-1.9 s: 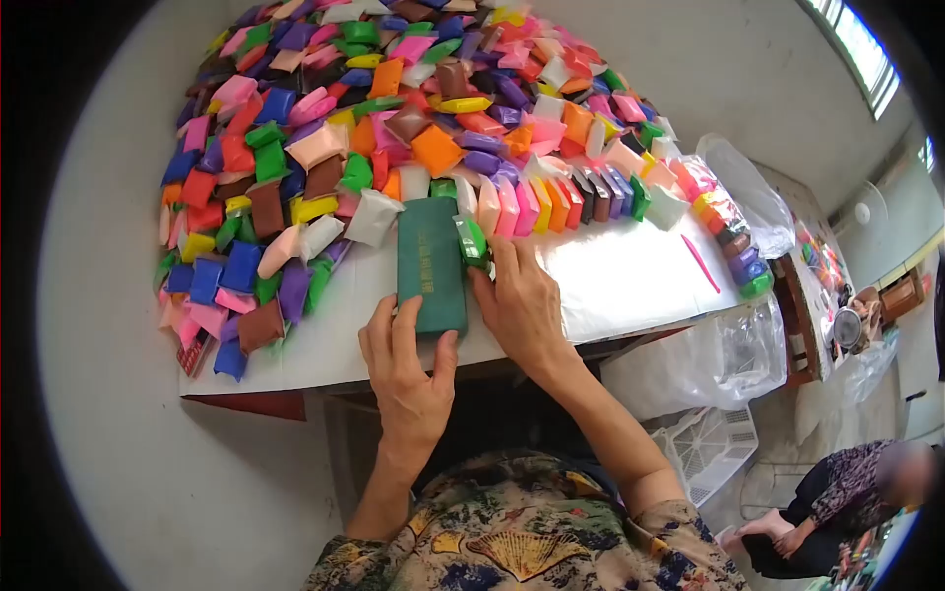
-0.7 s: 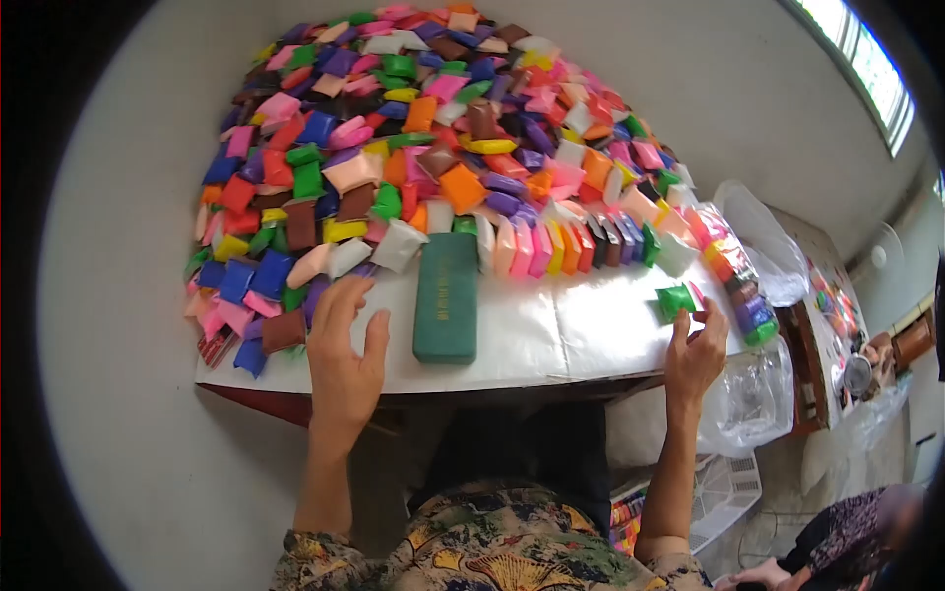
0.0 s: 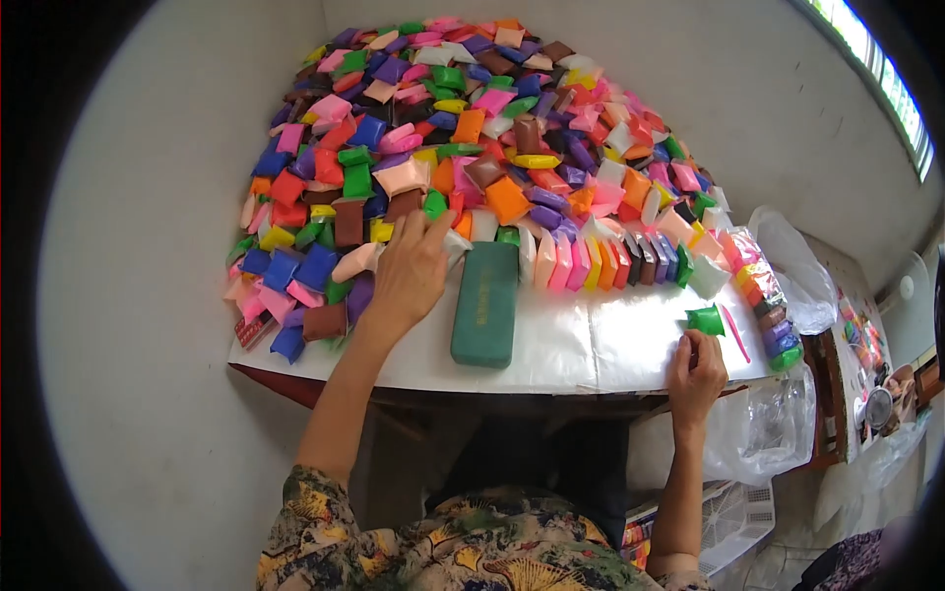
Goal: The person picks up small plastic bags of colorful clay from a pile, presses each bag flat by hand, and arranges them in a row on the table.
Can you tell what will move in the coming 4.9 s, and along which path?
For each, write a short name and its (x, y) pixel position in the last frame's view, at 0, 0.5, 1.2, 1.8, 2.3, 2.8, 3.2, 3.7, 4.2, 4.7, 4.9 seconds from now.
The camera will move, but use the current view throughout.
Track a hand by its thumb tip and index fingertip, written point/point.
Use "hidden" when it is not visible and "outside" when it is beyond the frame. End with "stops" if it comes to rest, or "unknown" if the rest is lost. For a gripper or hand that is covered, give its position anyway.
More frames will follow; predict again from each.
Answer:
white clay bag: (452, 247) (456, 272) (638, 368) (642, 370) (622, 365) (619, 355) (634, 354) (636, 353) (641, 350) stops
left hand: (439, 251)/(447, 219) (446, 263)/(443, 256) (638, 334)/(637, 332) (646, 333)/(639, 337) (620, 307)/(623, 300) (604, 323)/(611, 321) (604, 369)/(607, 351) (614, 377)/(617, 365) (617, 371)/(614, 370) (618, 381)/(622, 371) (611, 384)/(616, 369)
right hand: (687, 339)/(689, 334) (685, 341)/(686, 335) (625, 356)/(644, 329) (633, 364)/(645, 367) (621, 391)/(640, 350) (626, 389)/(629, 346) (643, 388)/(663, 356) (640, 380)/(652, 373) (647, 379)/(653, 377) (653, 383)/(664, 381) (650, 367)/(648, 358)

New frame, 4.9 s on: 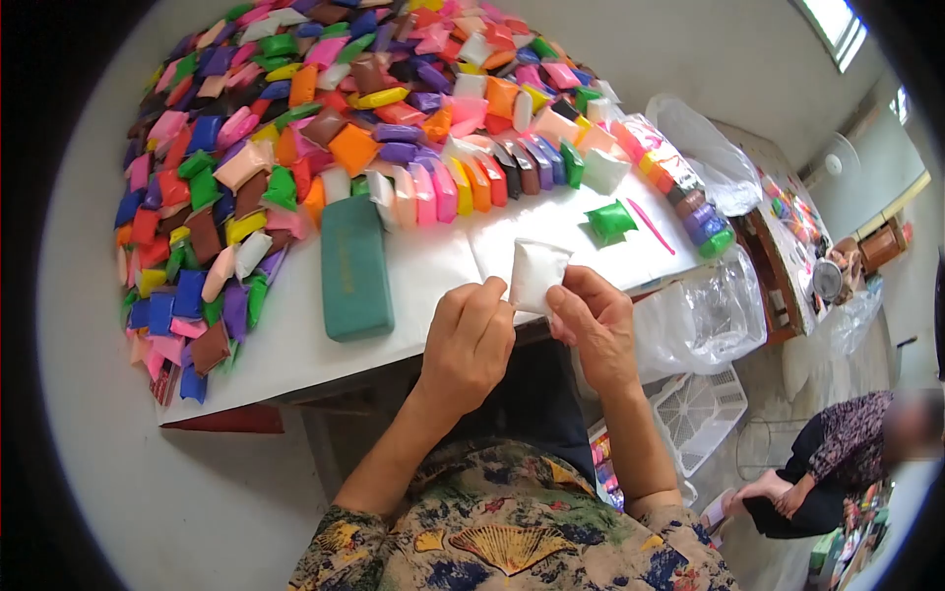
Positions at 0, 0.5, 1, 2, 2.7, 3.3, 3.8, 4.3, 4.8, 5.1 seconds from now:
white clay bag: (537, 275) (394, 240) stops
peach clay bag: (244, 164) (244, 164) (244, 164) (243, 165) (375, 204) (501, 281) (490, 294) (521, 283) stops
left hand: (509, 320)/(507, 302) (354, 317)/(335, 297) (359, 320)/(336, 297) (215, 199)/(217, 186) (377, 233)/(347, 178) (495, 334)/(477, 274) (476, 309)/(477, 288) (495, 311)/(490, 305) (492, 316)/(497, 307) (501, 324)/(500, 314)
right hand: (550, 289)/(547, 277) (401, 272)/(417, 258) (400, 268)/(409, 249) (450, 302)/(454, 289) (488, 274)/(490, 247) (520, 274)/(529, 243) (495, 312)/(495, 260) (530, 315)/(543, 305) (540, 317)/(543, 312) (542, 316)/(553, 300)

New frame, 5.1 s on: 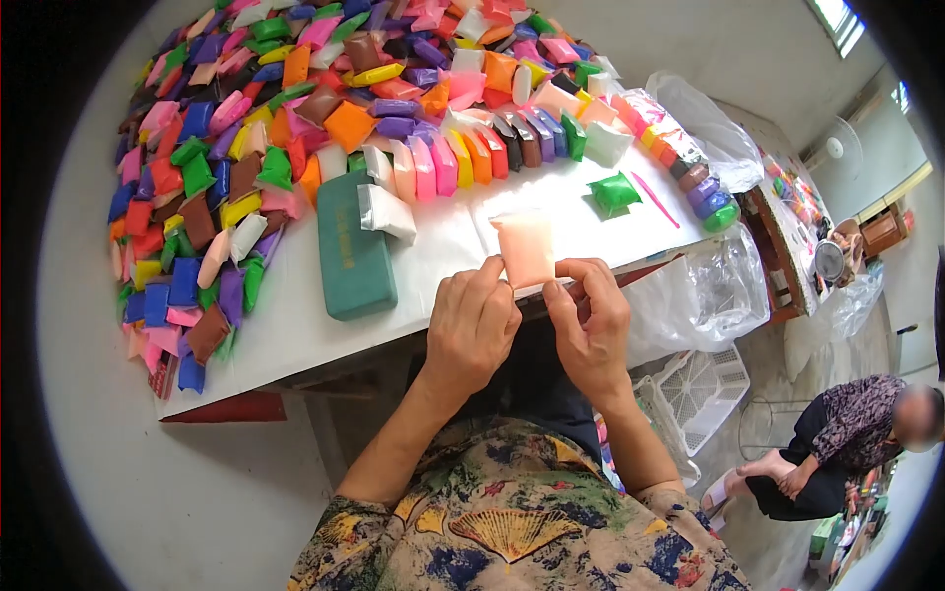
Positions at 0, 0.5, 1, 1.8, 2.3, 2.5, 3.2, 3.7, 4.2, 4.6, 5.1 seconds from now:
peach clay bag: (526, 248) (502, 243) (502, 241) (462, 209) (407, 206) stops
left hand: (505, 296)/(504, 285) (485, 289)/(479, 278) (479, 281)/(480, 272) (460, 288)/(463, 269) (349, 305)/(350, 291) (320, 301)/(321, 285) (309, 278)/(309, 268) (280, 118)/(271, 114) (310, 116)/(283, 111) (231, 89)/(224, 87) (240, 108)/(222, 105)
right hand: (548, 287)/(558, 271) (515, 265)/(529, 231) (510, 272)/(505, 248) (454, 238)/(469, 192) (423, 231)/(426, 190) (421, 232)/(425, 194) (454, 249)/(455, 208) (466, 261)/(466, 232) (466, 263)/(465, 239) stops

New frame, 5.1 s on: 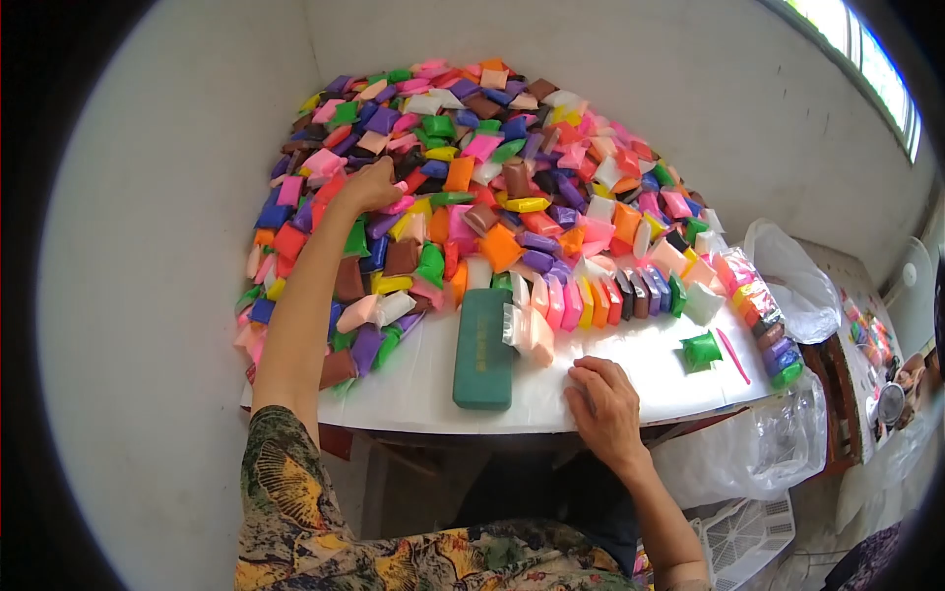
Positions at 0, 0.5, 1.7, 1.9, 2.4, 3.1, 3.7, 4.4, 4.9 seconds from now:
pink clay bag: (399, 188) (554, 316) (621, 387) (624, 388) (641, 403) (645, 403) (651, 393) (654, 389) (654, 397)
thin pink plastic tool: (732, 355) (732, 355) (732, 355) (732, 355) (732, 355) (732, 355) (732, 355) (721, 345) (709, 407)
left hand: (404, 190)/(388, 180) (545, 346)/(557, 278) (592, 378)/(591, 366) (616, 392)/(603, 372) (633, 411)/(629, 385) (636, 412)/(630, 394) (645, 413)/(643, 405) (654, 406)/(646, 400) (654, 414)/(648, 408)
right hand: (573, 391)/(575, 372) (608, 367)/(612, 342) (608, 413)/(640, 370) (618, 412)/(647, 379) (632, 425)/(663, 395) (632, 421)/(665, 395) (735, 351)/(743, 338) (726, 353)/(728, 350) (709, 415)/(707, 415)

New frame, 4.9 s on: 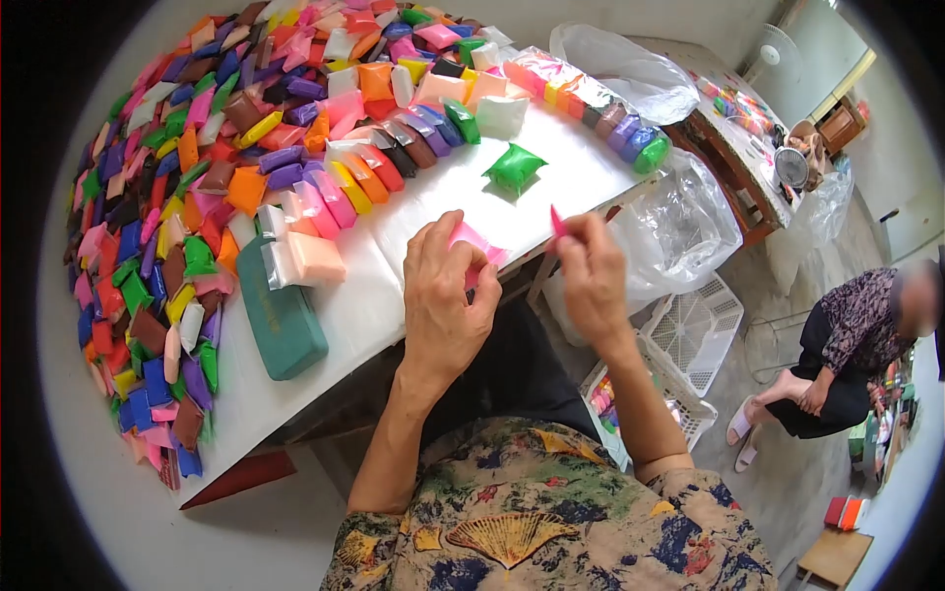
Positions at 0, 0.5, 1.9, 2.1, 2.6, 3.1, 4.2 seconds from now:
thin pink plastic tool: (558, 226) (520, 253) (524, 257) stops
right hand: (563, 236)/(562, 237) (504, 261)/(498, 270) (508, 267)/(502, 271) stops

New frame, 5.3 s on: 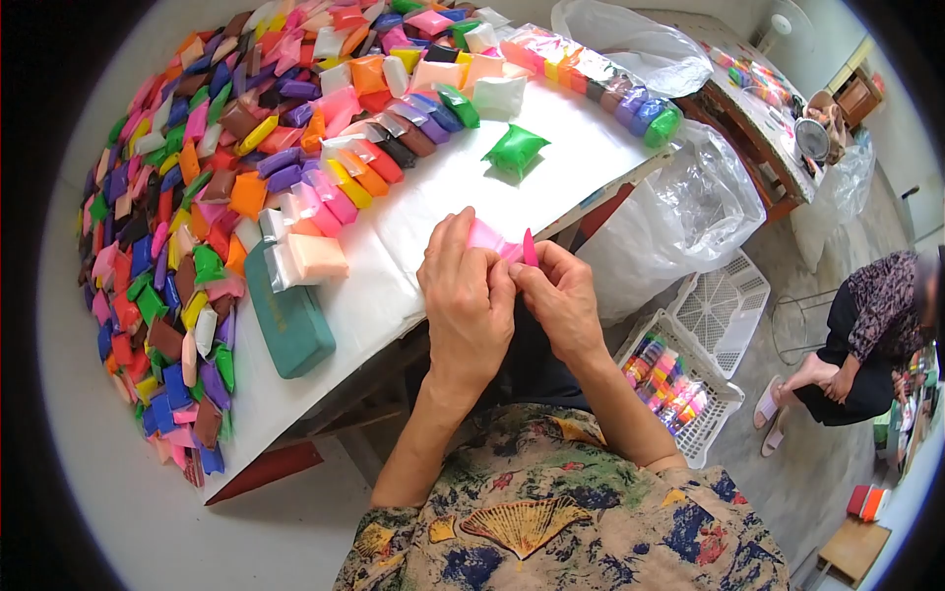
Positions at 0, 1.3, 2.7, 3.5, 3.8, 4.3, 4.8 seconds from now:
pink clay bag: (493, 241) (483, 222) (490, 223) stops
left hand: (498, 264)/(491, 261) (501, 242)/(489, 240) (503, 244)/(498, 232) stops
right hand: (510, 260)/(506, 266) (553, 251)/(554, 245) (535, 265)/(533, 230) (537, 265)/(539, 237) (532, 264)/(536, 235) (548, 251)/(549, 242) (534, 260)/(534, 233)

